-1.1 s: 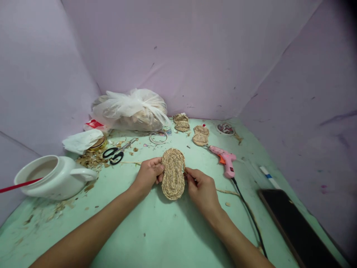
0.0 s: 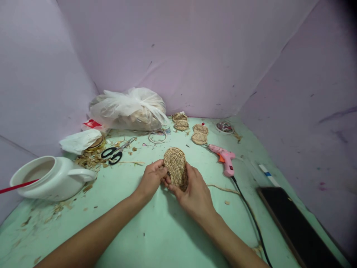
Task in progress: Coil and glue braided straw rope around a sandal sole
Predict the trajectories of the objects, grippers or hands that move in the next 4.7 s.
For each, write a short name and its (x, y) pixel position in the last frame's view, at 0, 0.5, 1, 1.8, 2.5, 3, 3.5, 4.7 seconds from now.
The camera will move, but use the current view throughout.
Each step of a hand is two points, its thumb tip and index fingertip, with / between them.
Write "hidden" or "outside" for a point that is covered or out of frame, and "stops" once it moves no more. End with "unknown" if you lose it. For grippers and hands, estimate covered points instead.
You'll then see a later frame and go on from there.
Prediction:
coiled straw sandal sole: (176, 168) (178, 170) (171, 185) (177, 188) stops
left hand: (172, 167)/(170, 170) (174, 171)/(169, 182) (167, 178)/(166, 159) (173, 196)/(176, 196) (172, 194)/(177, 189) (172, 194)/(178, 182) (174, 193)/(175, 191) (175, 192)/(177, 189)
right hand: (172, 184)/(183, 163) (176, 180)/(184, 167) (179, 194)/(174, 177) (183, 198)/(179, 200) (182, 195)/(178, 190) (184, 195)/(178, 186) (182, 194)/(176, 187) (183, 194)/(176, 189)

